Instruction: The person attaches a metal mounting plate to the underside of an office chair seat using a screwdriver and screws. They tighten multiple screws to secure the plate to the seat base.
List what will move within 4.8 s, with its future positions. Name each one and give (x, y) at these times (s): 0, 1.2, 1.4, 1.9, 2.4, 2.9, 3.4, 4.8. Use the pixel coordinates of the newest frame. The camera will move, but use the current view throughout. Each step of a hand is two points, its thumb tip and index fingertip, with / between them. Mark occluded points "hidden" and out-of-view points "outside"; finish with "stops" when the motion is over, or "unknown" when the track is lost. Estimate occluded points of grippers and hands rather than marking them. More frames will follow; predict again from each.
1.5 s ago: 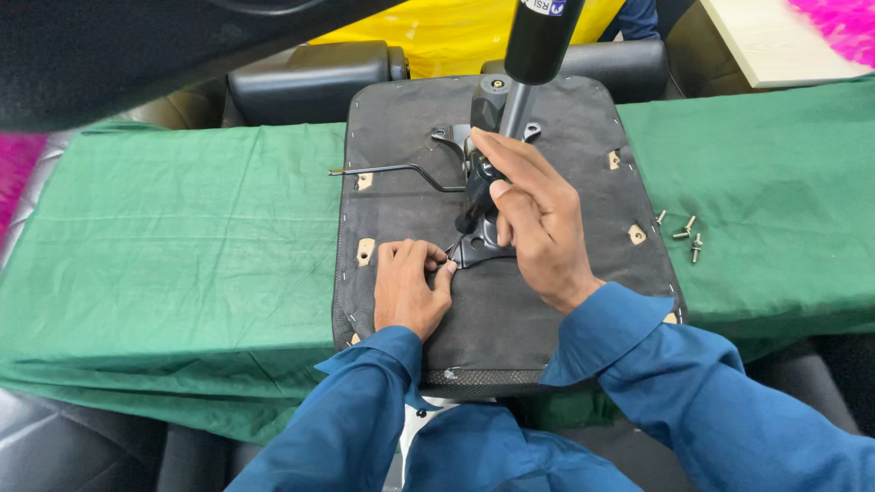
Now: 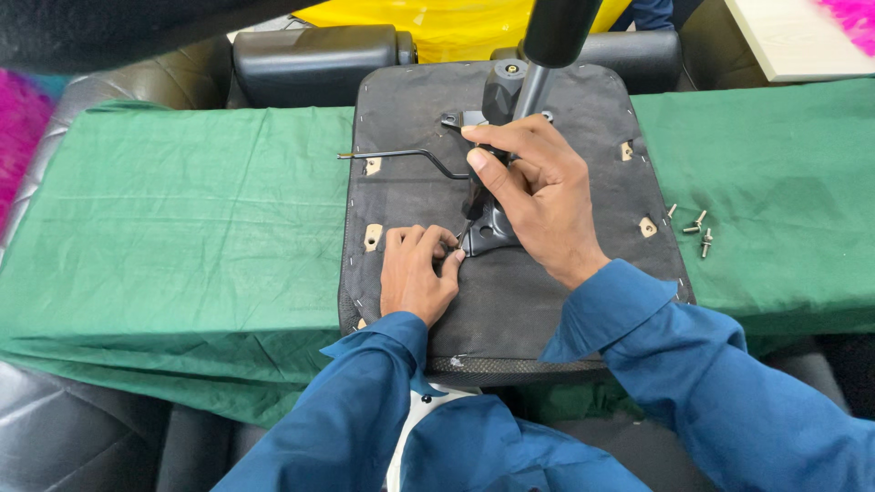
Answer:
right hand: (476, 161)/(468, 135) (481, 162)/(476, 136) (506, 158)/(483, 121) (504, 151)/(483, 108) (485, 156)/(478, 128) (480, 157)/(477, 130) (489, 155)/(480, 130) (499, 157)/(481, 122)

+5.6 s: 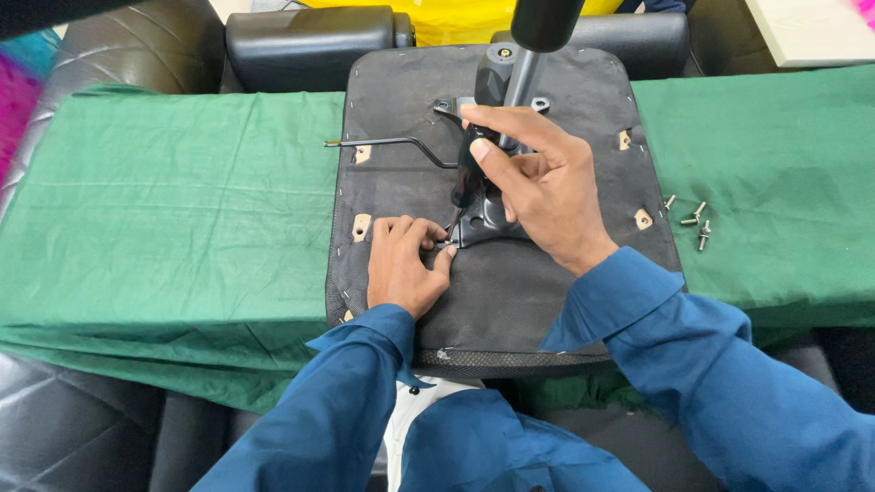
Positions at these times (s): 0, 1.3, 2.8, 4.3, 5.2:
right hand: (481, 155)/(471, 117) (463, 148)/(456, 120) (483, 152)/(470, 114) (486, 168)/(477, 118) (496, 162)/(488, 104)

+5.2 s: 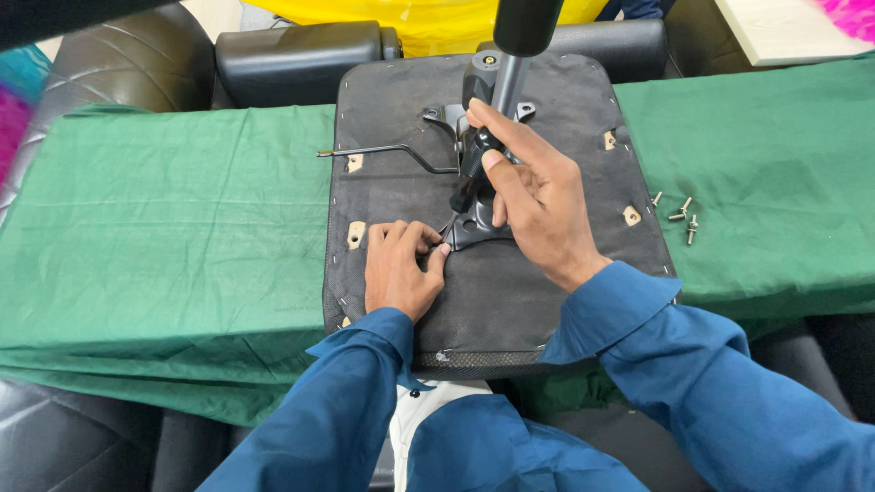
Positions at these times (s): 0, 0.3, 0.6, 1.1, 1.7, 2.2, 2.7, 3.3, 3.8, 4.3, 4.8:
right hand: (487, 161)/(477, 106) (464, 163)/(460, 118) (475, 165)/(468, 124) (469, 170)/(466, 125) (461, 158)/(457, 125) (472, 162)/(471, 125) (468, 167)/(466, 123) (473, 169)/(464, 116) (479, 175)/(472, 121) (484, 170)/(480, 111) (500, 175)/(496, 123)

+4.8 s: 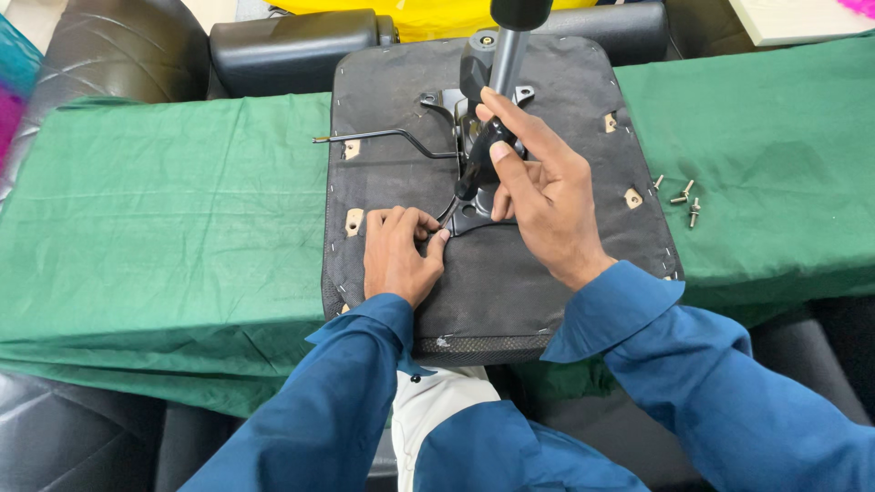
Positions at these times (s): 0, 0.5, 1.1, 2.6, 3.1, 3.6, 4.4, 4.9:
black-handled screwdriver: (473, 174) (472, 180) (481, 181) (572, 179) stops
small silver screw: (658, 183) (658, 183) (658, 183) (659, 186) hidden hidden hidden (689, 136)
right hand: (498, 156)/(493, 103) (492, 164)/(489, 115) (488, 155)/(499, 117) (661, 190)/(665, 172) (663, 202)/(656, 183) (662, 196)/(658, 184) (682, 167)/(682, 162) (677, 131)/(674, 128)

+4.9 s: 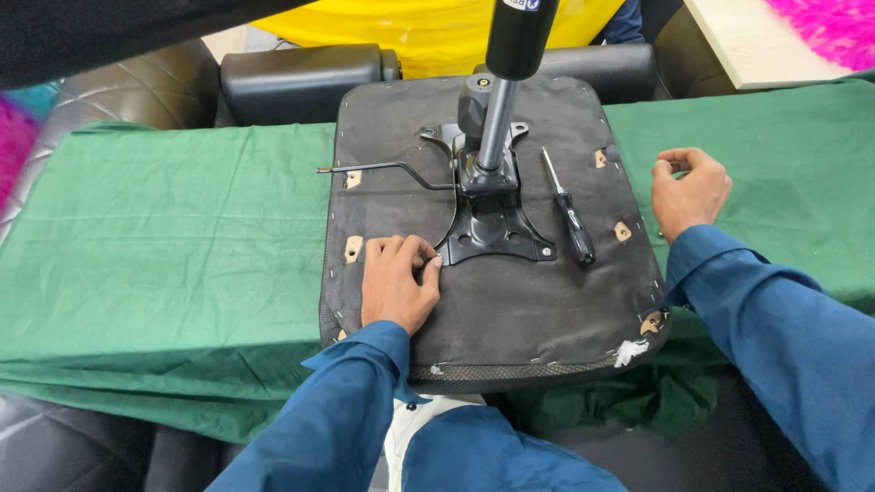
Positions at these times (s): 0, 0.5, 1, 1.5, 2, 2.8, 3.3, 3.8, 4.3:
black-handled screwdriver: (566, 206) (566, 206) (566, 206) (566, 206) (566, 206) (566, 206) (578, 159) (588, 132) (588, 104)
small silver screw: (674, 169) (592, 128) (531, 126) (516, 130) (517, 130) (520, 122) stops
right hand: (664, 163)/(662, 160) (584, 133)/(586, 124) (539, 132)/(536, 123) (526, 130)/(524, 124) (524, 127)/(525, 123) (552, 177)/(576, 161) (588, 170)/(605, 153) (586, 119)/(634, 69) (584, 97)/(638, 53)

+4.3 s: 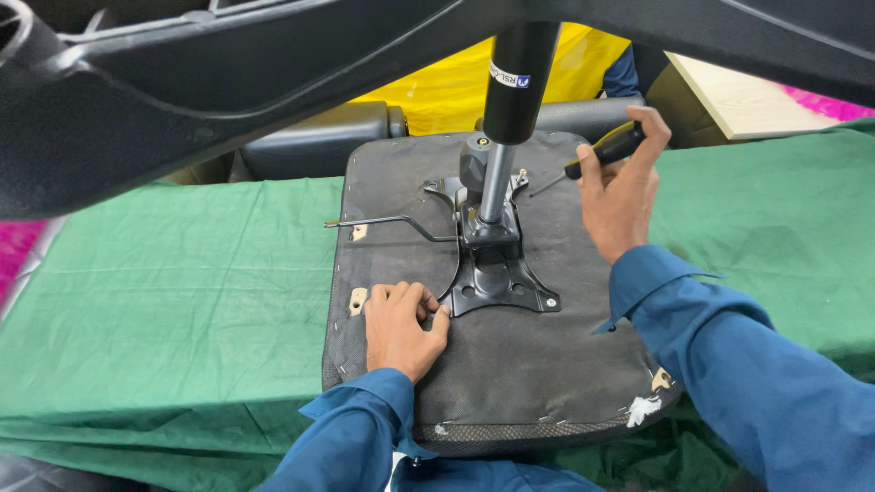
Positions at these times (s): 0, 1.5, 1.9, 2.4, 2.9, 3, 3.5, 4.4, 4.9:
black-handled screwdriver: (588, 160) (560, 131) (562, 132) (559, 130) (551, 124) (550, 125) (552, 122) (552, 128) (543, 130)
right hand: (583, 151)/(633, 113) (555, 122)/(589, 80) (564, 118)/(596, 80) (559, 120)/(594, 73) (561, 106)/(581, 56) (557, 105)/(574, 59) (560, 94)/(571, 57) (567, 94)/(575, 59) (540, 103)/(551, 71)

